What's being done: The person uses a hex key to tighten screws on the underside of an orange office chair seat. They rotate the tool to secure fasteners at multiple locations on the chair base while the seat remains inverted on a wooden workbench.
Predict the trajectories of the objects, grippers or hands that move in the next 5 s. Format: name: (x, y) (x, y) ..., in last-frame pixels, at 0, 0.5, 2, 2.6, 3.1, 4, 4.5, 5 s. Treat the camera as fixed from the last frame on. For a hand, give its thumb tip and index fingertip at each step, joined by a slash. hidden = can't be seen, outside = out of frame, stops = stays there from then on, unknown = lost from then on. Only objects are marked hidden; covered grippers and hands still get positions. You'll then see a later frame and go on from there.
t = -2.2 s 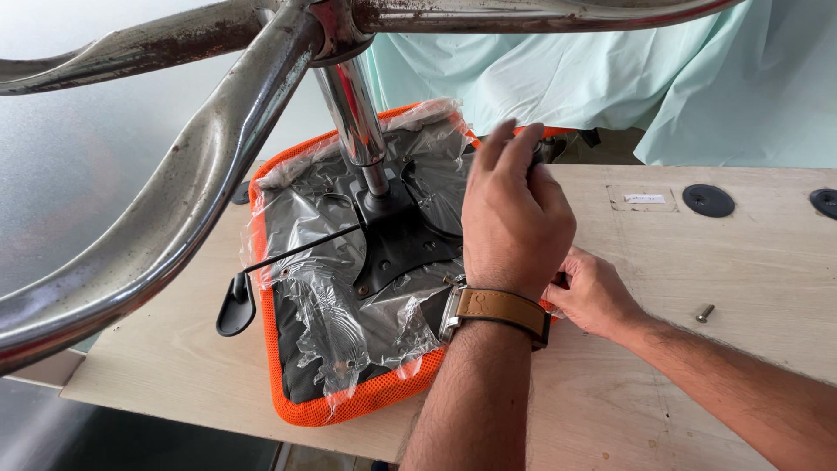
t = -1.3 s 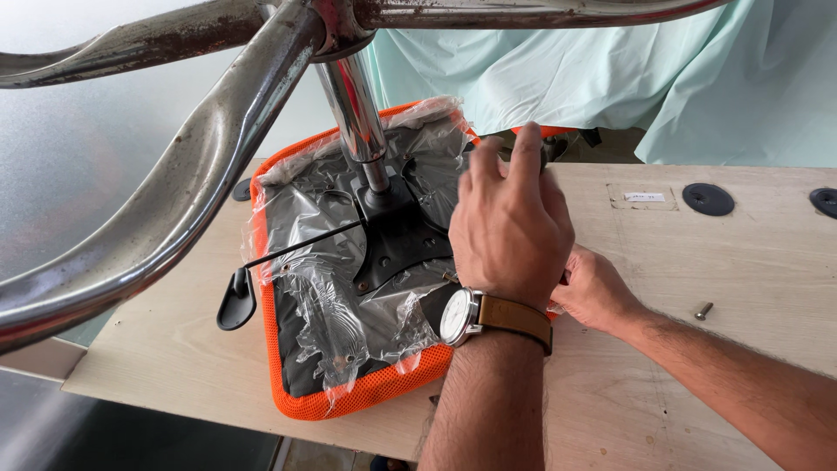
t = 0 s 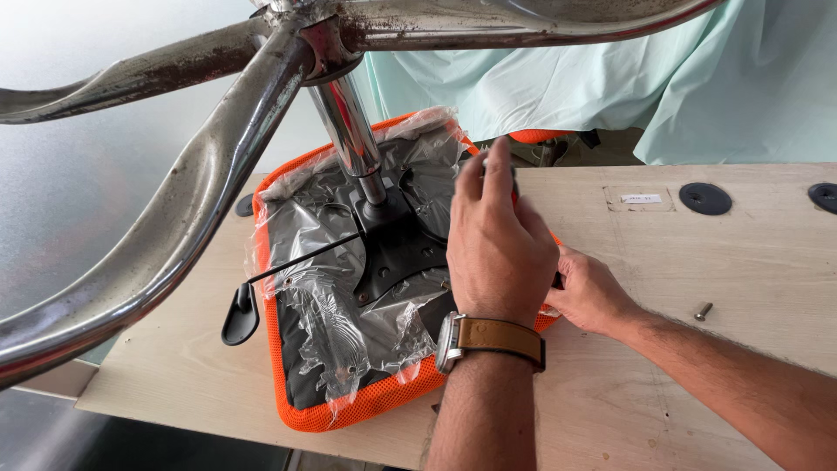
black-handled hex key: (511, 179) (474, 170) (504, 170) (515, 180) (515, 180) (507, 183) (517, 180) (514, 176)
left hand: (522, 192)/(499, 139) (521, 183)/(488, 142) (511, 178)/(501, 145) (531, 182)/(514, 148) (519, 187)/(507, 144) (512, 199)/(492, 150) (519, 192)/(505, 135) (517, 189)/(504, 141)

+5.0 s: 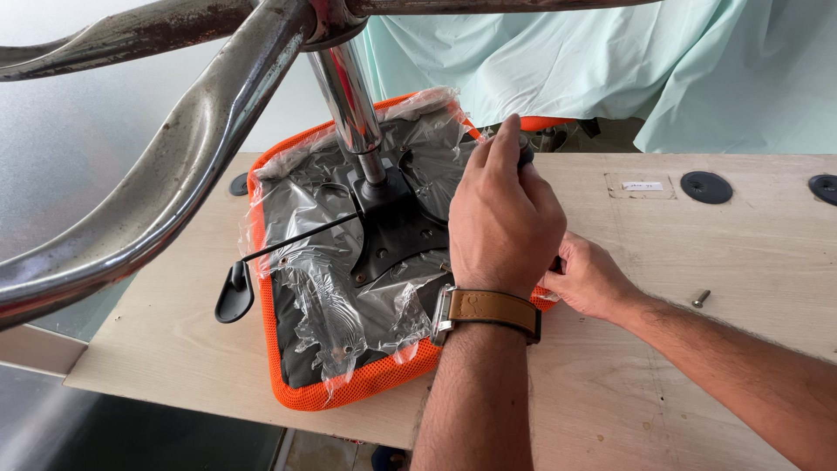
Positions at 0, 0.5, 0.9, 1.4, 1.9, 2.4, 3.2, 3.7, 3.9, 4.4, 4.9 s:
black-handled hex key: (524, 153) (527, 152) (511, 153) (516, 159) (524, 161) (536, 159) (514, 151) (540, 155) (500, 148) (501, 150) (526, 157)
left hand: (526, 167)/(515, 116) (539, 160)/(515, 108) (518, 158)/(501, 117) (520, 165)/(507, 121) (525, 167)/(513, 120) (543, 175)/(518, 113) (533, 183)/(527, 126) (544, 168)/(539, 116) (551, 173)/(527, 110) (552, 175)/(514, 123) (540, 175)/(517, 142)

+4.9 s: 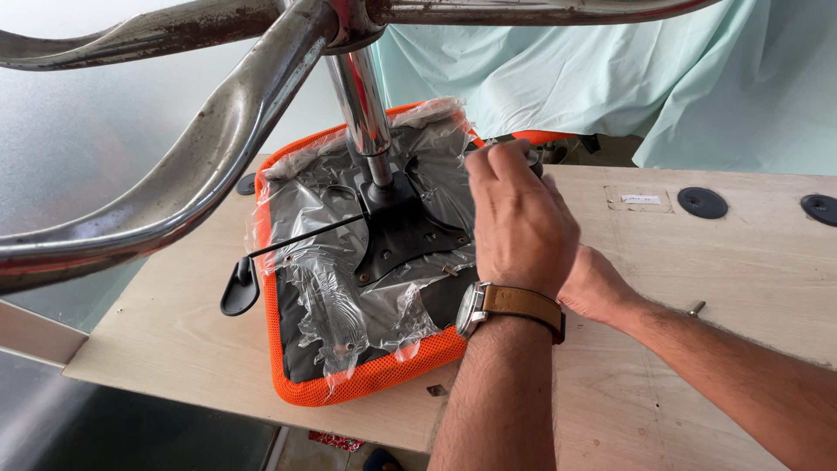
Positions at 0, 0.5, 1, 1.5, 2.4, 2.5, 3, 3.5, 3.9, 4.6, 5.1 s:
black-handled hex key: (531, 158) (536, 156) (527, 162) (514, 147) (521, 156) (521, 156) (525, 161) (522, 162) (536, 162) (560, 163) (539, 170)
left hand: (544, 176)/(523, 143) (537, 163)/(535, 118) (540, 163)/(519, 124) (542, 159)/(526, 118) (545, 168)/(532, 118) (552, 170)/(534, 120) (562, 184)/(541, 130) (567, 176)/(542, 131) (551, 185)/(528, 130) (581, 183)/(555, 144) (566, 185)/(537, 156)
right hand: (530, 282)/(539, 268) (534, 279)/(536, 273) (535, 283)/(538, 272) (528, 279)/(537, 265) (528, 279)/(529, 256) (528, 277)/(527, 252) (525, 283)/(525, 252) (526, 292)/(524, 246) (529, 286)/(527, 250) (518, 294)/(509, 249) (517, 289)/(517, 245)

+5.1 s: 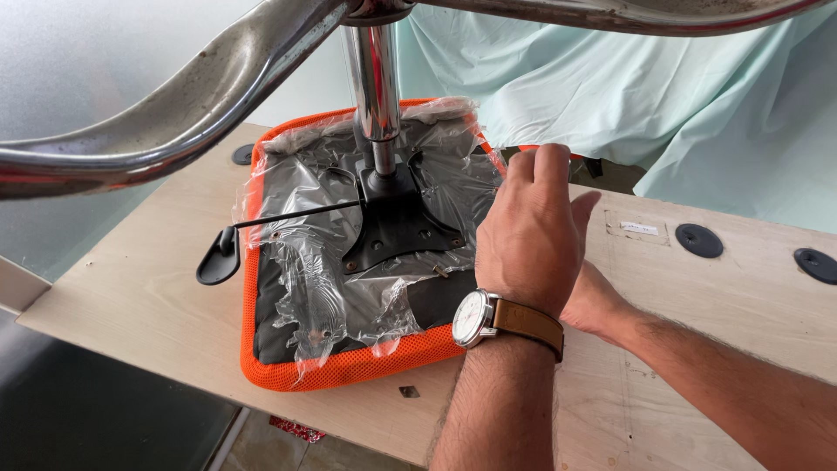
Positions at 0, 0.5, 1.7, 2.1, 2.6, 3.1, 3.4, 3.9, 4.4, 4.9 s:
black-handled hex key: (560, 176) (536, 180) (571, 182) (538, 176) (562, 181) (563, 178) (563, 177) (575, 183) (557, 178) (537, 170)
left hand: (586, 195)/(560, 160) (547, 187)/(524, 149) (589, 200)/(565, 155) (585, 203)/(565, 154) (581, 201)/(557, 156) (567, 192)/(551, 148) (574, 194)/(556, 143) (580, 186)/(557, 126) (562, 190)/(553, 139) (580, 191)/(570, 145)
right hand: (514, 301)/(520, 256) (515, 295)/(522, 271) (518, 304)/(518, 265) (518, 308)/(521, 267) (512, 302)/(519, 263) (515, 297)/(526, 270) (519, 297)/(522, 264) (519, 307)/(519, 260) (520, 300)/(526, 272) (515, 300)/(516, 263)

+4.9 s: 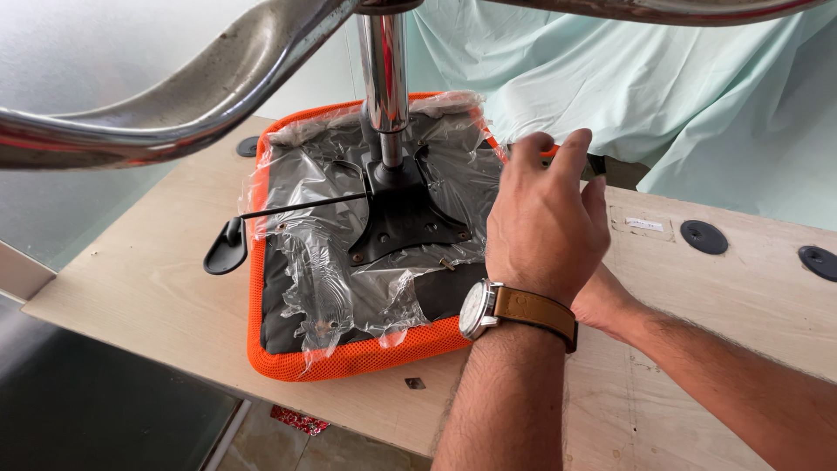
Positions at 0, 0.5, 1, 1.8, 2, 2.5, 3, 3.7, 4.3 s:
black-handled hex key: (549, 160) (560, 160) (559, 150) (574, 151) (577, 151) (579, 168) (555, 169) (543, 163) (532, 157)
left hand: (593, 182)/(584, 135) (599, 179)/(583, 140) (592, 179)/(582, 131) (579, 188)/(590, 132) (594, 178)/(574, 136) (590, 180)/(577, 141) (578, 174)/(552, 137) (574, 177)/(570, 123) (573, 176)/(554, 130)
right hand: (521, 293)/(522, 256) (533, 283)/(527, 261) (531, 288)/(527, 262) (519, 302)/(516, 259) (520, 295)/(524, 254) (524, 288)/(531, 260) (528, 297)/(537, 282) (522, 291)/(527, 259) (519, 291)/(526, 256)

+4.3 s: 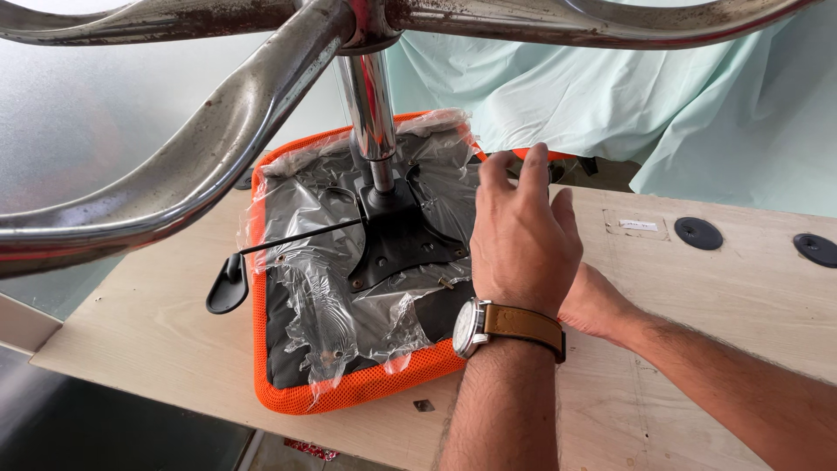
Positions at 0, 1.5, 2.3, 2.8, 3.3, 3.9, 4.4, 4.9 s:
black-handled hex key: (515, 177) (556, 174) (591, 177) (515, 173) (561, 185) (562, 191) (568, 193) (578, 197)
left hand: (557, 193)/(534, 149) (553, 198)/(549, 143) (604, 194)/(578, 173) (561, 195)/(544, 167) (584, 204)/(560, 167) (577, 200)/(559, 166) (573, 205)/(561, 163) (584, 205)/(573, 165)

